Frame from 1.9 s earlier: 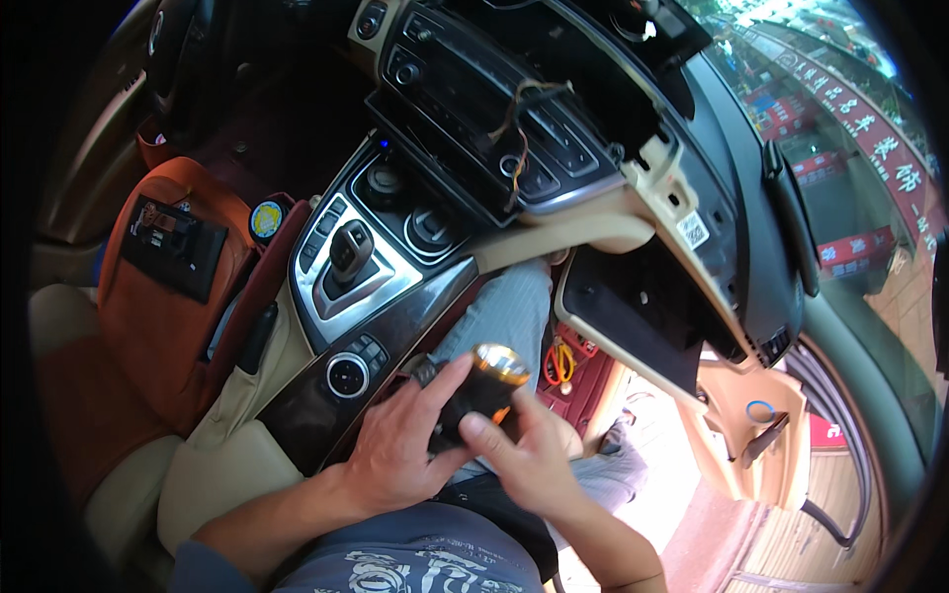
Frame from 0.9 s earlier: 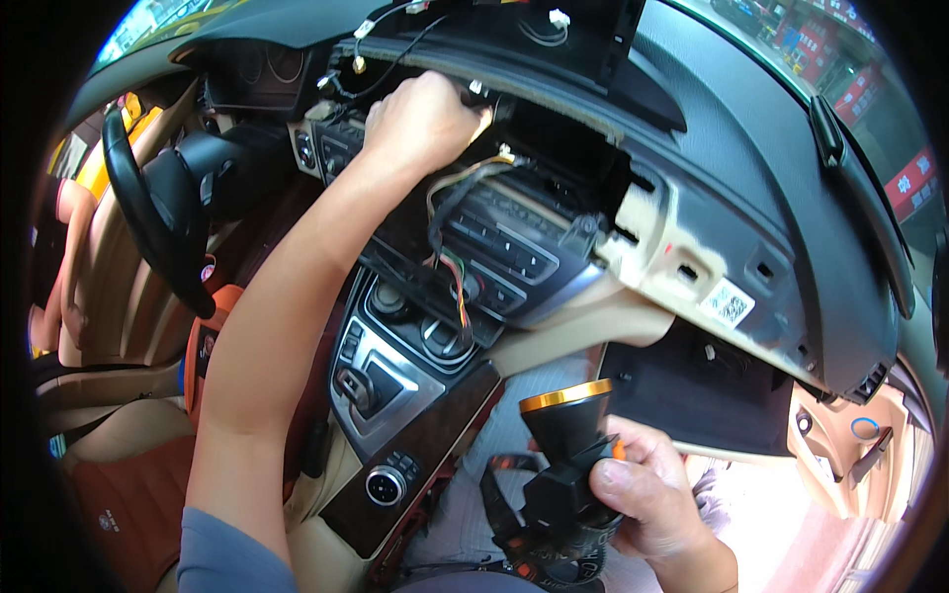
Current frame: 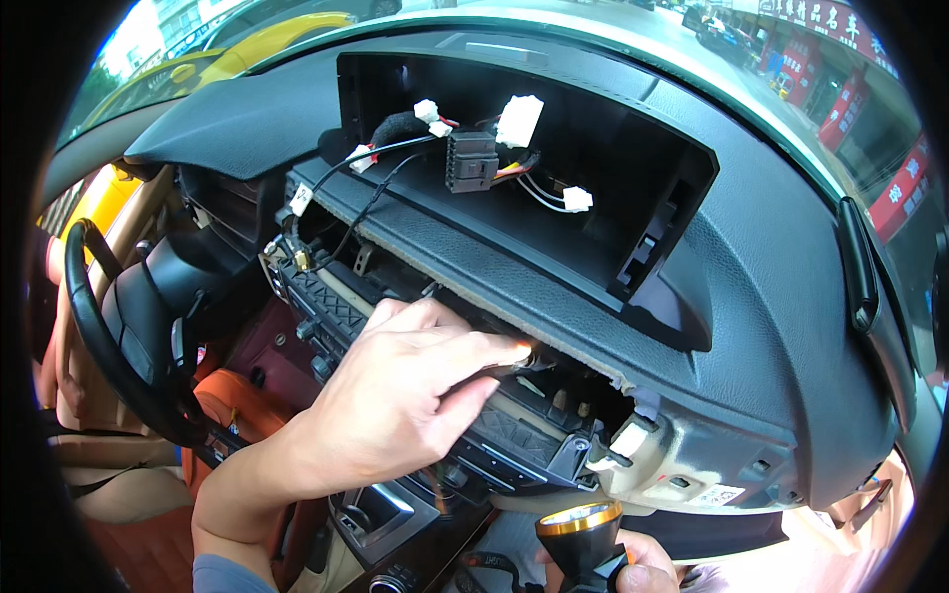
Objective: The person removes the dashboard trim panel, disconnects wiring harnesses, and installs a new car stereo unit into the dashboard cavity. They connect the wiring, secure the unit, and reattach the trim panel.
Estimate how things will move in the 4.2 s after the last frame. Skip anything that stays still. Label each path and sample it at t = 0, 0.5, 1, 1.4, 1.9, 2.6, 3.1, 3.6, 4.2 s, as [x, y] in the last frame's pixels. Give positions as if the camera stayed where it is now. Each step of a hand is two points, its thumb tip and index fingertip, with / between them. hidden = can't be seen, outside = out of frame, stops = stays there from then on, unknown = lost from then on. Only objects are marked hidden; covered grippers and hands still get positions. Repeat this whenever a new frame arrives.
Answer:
black headlamp with gold rim: [583, 551] [590, 521] [575, 583] [551, 569] [560, 569] outside outside outside [601, 540]
thin black cable: [531, 357] hidden hidden hidden hidden hidden hidden hidden [504, 314]
left hand: [485, 388]/[507, 346] [478, 365]/[516, 332] [527, 401]/[557, 383] [519, 391]/[544, 375] [552, 389]/[568, 369] [545, 399]/[547, 387] [525, 346]/[518, 342] [542, 328]/[535, 307] [477, 307]/[471, 291]
right hand: [634, 573]/[538, 542] [607, 570]/[538, 526] outside/[533, 556] [562, 584]/[522, 550] [568, 588]/[521, 552] outside/[510, 567] outside outside/[564, 586] [598, 533]/[615, 512]

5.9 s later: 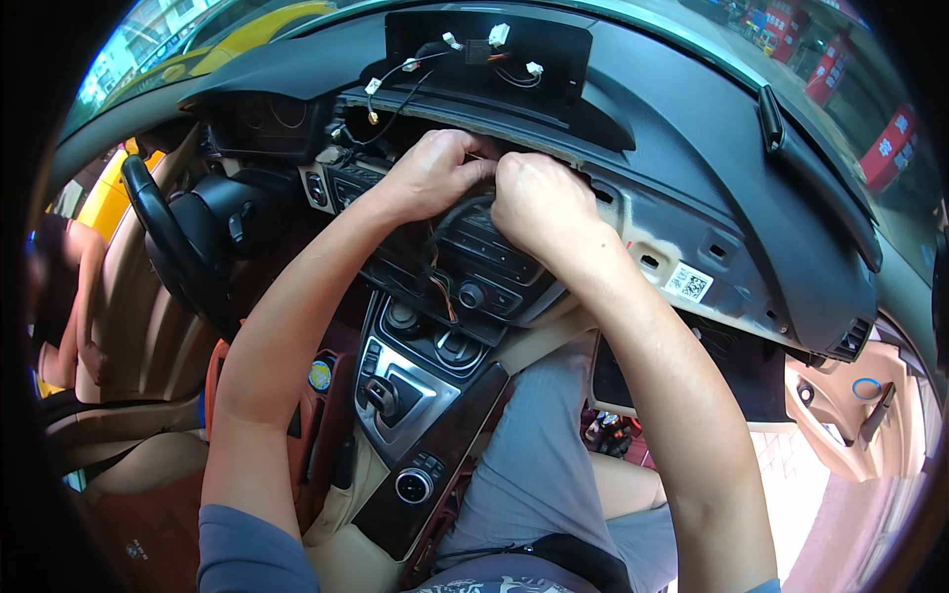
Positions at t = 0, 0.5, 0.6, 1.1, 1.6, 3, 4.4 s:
thin black cable: [491, 163] [491, 158] [480, 155] [488, 152] [501, 148] [495, 163] [499, 190]
left hand: [495, 169]/[496, 164] [482, 159]/[482, 155] [453, 149]/[454, 144] [446, 142]/[428, 147] [454, 129]/[446, 131] [484, 141]/[489, 141] [469, 179]/[468, 169]
right hand: [511, 189]/[508, 188] [512, 182]/[509, 182] [513, 188]/[511, 187] [523, 182]/[521, 186] [523, 172]/[527, 168] [513, 184]/[523, 188] [526, 242]/[520, 207]

